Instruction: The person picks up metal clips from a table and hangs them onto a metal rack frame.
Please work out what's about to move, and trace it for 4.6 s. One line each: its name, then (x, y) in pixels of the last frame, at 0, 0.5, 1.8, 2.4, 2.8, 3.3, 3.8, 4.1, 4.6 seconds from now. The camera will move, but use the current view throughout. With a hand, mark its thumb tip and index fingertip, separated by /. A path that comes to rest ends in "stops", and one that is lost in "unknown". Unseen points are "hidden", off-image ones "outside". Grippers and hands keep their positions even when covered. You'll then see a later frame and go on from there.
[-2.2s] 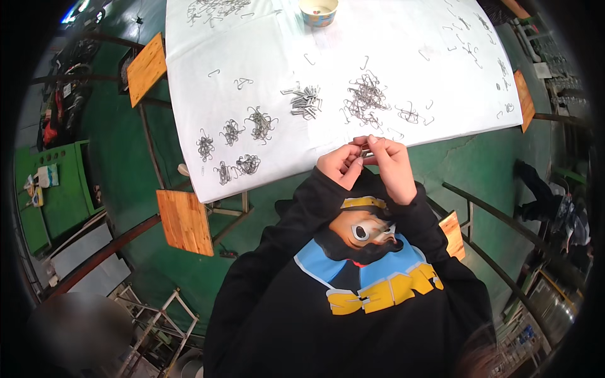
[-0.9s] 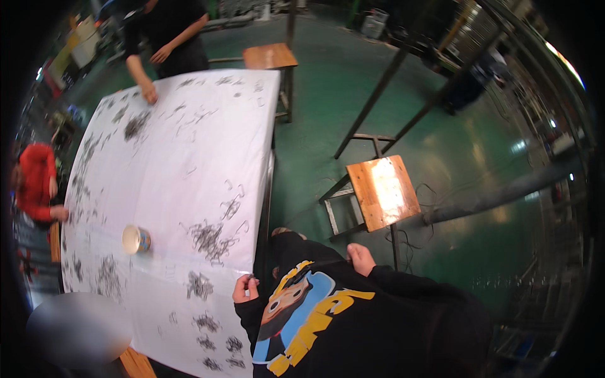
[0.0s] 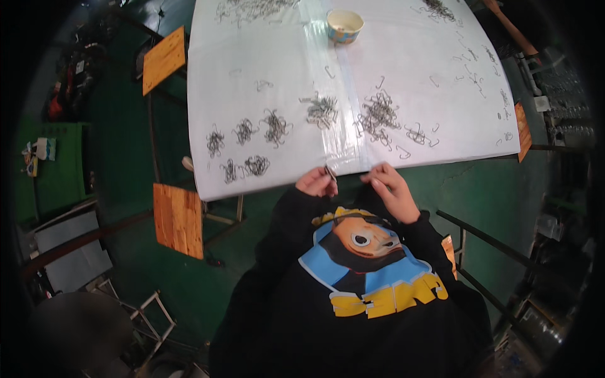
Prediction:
small metal clip: (330, 174) (337, 182) (347, 184) hidden hidden hidden hidden hidden hidden
small metal sleeve: hidden hidden hidden hidden hidden hidden (353, 162) (353, 184) (350, 185)
left hand: (325, 177)/(331, 174) (335, 185)/(339, 187) (344, 192)/(346, 190) (341, 118)/(334, 94) (334, 136)/(325, 124) (330, 129)/(322, 127) (348, 164)/(349, 163) (347, 187)/(349, 184) (344, 188)/(346, 184)
right hand: (374, 182)/(367, 180) (341, 165)/(331, 170) (347, 172)/(339, 175) (366, 189)/(366, 181) (356, 197)/(358, 191) (355, 202)/(357, 196) (356, 197)/(355, 192) (349, 199)/(351, 194) (347, 198)/(349, 195)

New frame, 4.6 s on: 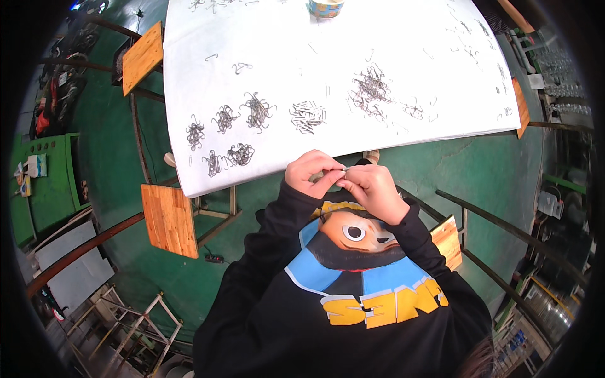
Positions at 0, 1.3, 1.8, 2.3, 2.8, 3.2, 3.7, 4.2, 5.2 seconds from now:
small metal sleeve: (345, 169) (336, 172) (348, 152) (347, 154) hidden hidden hidden hidden hidden
small metal sleeve: hidden hidden hidden hidden hidden hidden (387, 142) (386, 131) (341, 145)
left hand: (338, 173)/(339, 168) (332, 174)/(331, 171) (343, 158)/(341, 155) (340, 163)/(339, 150) (308, 117)/(308, 114) (300, 85)/(294, 81) (374, 121)/(373, 116) (377, 115)/(375, 109) (335, 137)/(340, 134)
right hand: (342, 184)/(344, 180) (392, 98)/(387, 101) (365, 150)/(361, 157) (358, 156)/(358, 158) (365, 157)/(367, 155) (376, 152)/(382, 152) (401, 153)/(406, 153) (391, 152)/(395, 154) (349, 89)/(352, 88)

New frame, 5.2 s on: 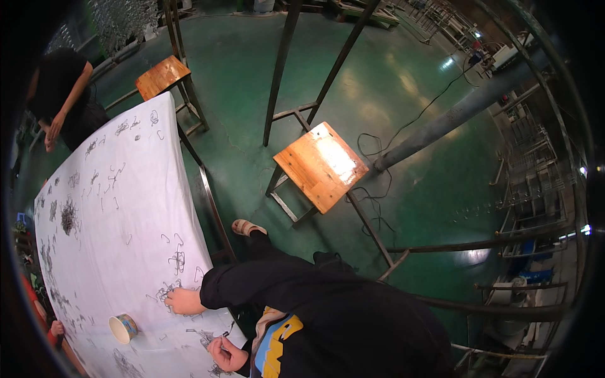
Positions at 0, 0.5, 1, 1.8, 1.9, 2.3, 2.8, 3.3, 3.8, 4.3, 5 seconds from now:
small metal sleeve: (225, 335) (233, 331) (228, 324) (218, 320) (217, 319) (216, 320) (223, 328) (220, 340) hidden hidden hidden
left hand: (221, 339)/(218, 339) (229, 336)/(225, 335) (224, 328)/(220, 327) (211, 323)/(208, 323) (211, 322)/(208, 321) (210, 322)/(207, 322) (220, 329)/(218, 331) (226, 343)/(223, 348) (205, 330)/(201, 335) (200, 327)/(201, 327) (230, 343)/(229, 350)
right hand: (183, 309)/(182, 306) (179, 316)/(180, 314) (190, 306)/(191, 303) (230, 321)/(231, 317) (229, 320)/(230, 316) (224, 322)/(227, 318) (227, 325)/(229, 321) (225, 340)/(221, 341) (217, 329)/(216, 331) (228, 326)/(226, 327) (238, 338)/(229, 336)

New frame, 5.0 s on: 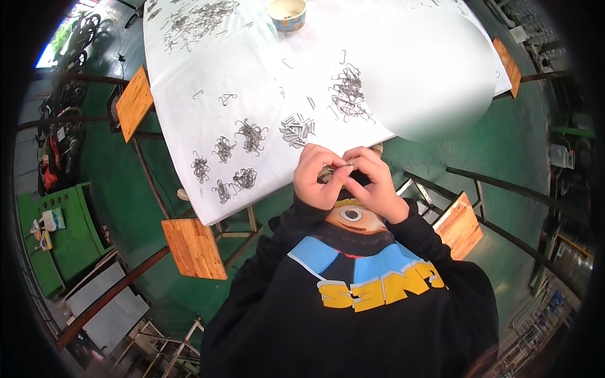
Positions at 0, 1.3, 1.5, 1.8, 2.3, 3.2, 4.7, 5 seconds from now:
left hand: (348, 169)/(340, 167) (371, 145)/(372, 144) (375, 135)/(379, 137) (372, 128)/(374, 130) (370, 130)/(372, 130) (334, 129)/(332, 118) (357, 155)/(359, 155) (358, 164)/(361, 159)
right hand: (348, 177)/(351, 166) (395, 147)/(387, 148) (407, 170)/(398, 166) (398, 155)/(393, 148) (403, 154)/(395, 149) (385, 180)/(385, 174) (361, 166)/(361, 161) (361, 170)/(362, 163)

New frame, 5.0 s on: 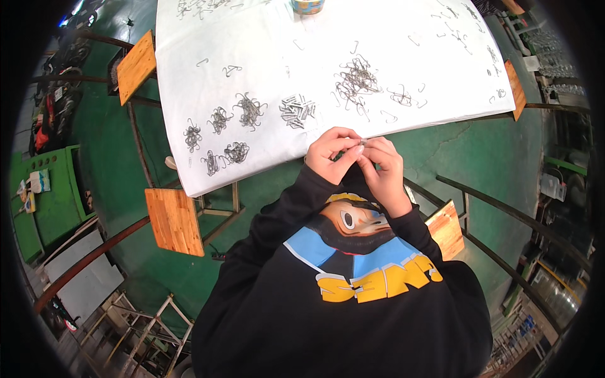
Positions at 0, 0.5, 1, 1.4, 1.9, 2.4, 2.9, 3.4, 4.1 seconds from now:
small metal sleeve: (363, 143) (347, 144) (354, 159) (361, 165) (330, 165) (319, 155) (324, 161) (330, 160) hidden
bent wire hook: hidden hidden hidden hidden (366, 101) (325, 159) (331, 151) (339, 150) (356, 166)
left hand: (356, 151)/(359, 147) (336, 153)/(338, 150) (347, 165)/(352, 160) (353, 171)/(360, 165) (325, 171)/(329, 169) (316, 166)/(321, 165) (321, 168)/(321, 162) (322, 166)/(325, 155) (322, 181)/(312, 181)
right hand: (358, 158)/(359, 151) (365, 107)/(364, 105) (362, 102)/(368, 103) (367, 101)/(370, 100) (367, 96)/(368, 101) (327, 158)/(329, 159) (333, 147)/(334, 146) (340, 152)/(343, 154) (355, 170)/(359, 170)

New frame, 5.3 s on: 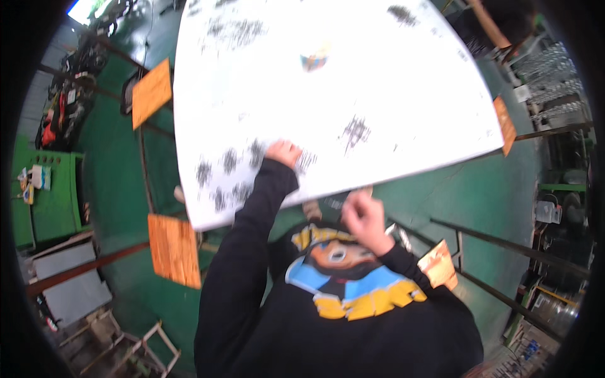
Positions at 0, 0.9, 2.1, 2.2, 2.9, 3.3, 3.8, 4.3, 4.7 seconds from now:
bent wire hook: hidden hidden hidden hidden (364, 129) (349, 182) (332, 195) (345, 208) (354, 202)
left hand: (299, 155)/(297, 156) (281, 142)/(280, 142) (336, 184)/(338, 185) (337, 184)/(338, 184) (317, 200)/(315, 198) (317, 191)/(315, 191) (319, 198)/(316, 198) (313, 191)/(309, 181) (302, 148)/(299, 144)
right hand: (346, 207)/(349, 207) (331, 206)/(335, 204) (336, 204)/(341, 199) (336, 205)/(340, 199) (365, 127)/(369, 128) (352, 167)/(354, 168) (332, 197)/(336, 199) (340, 210)/(348, 209) (349, 206)/(355, 206)

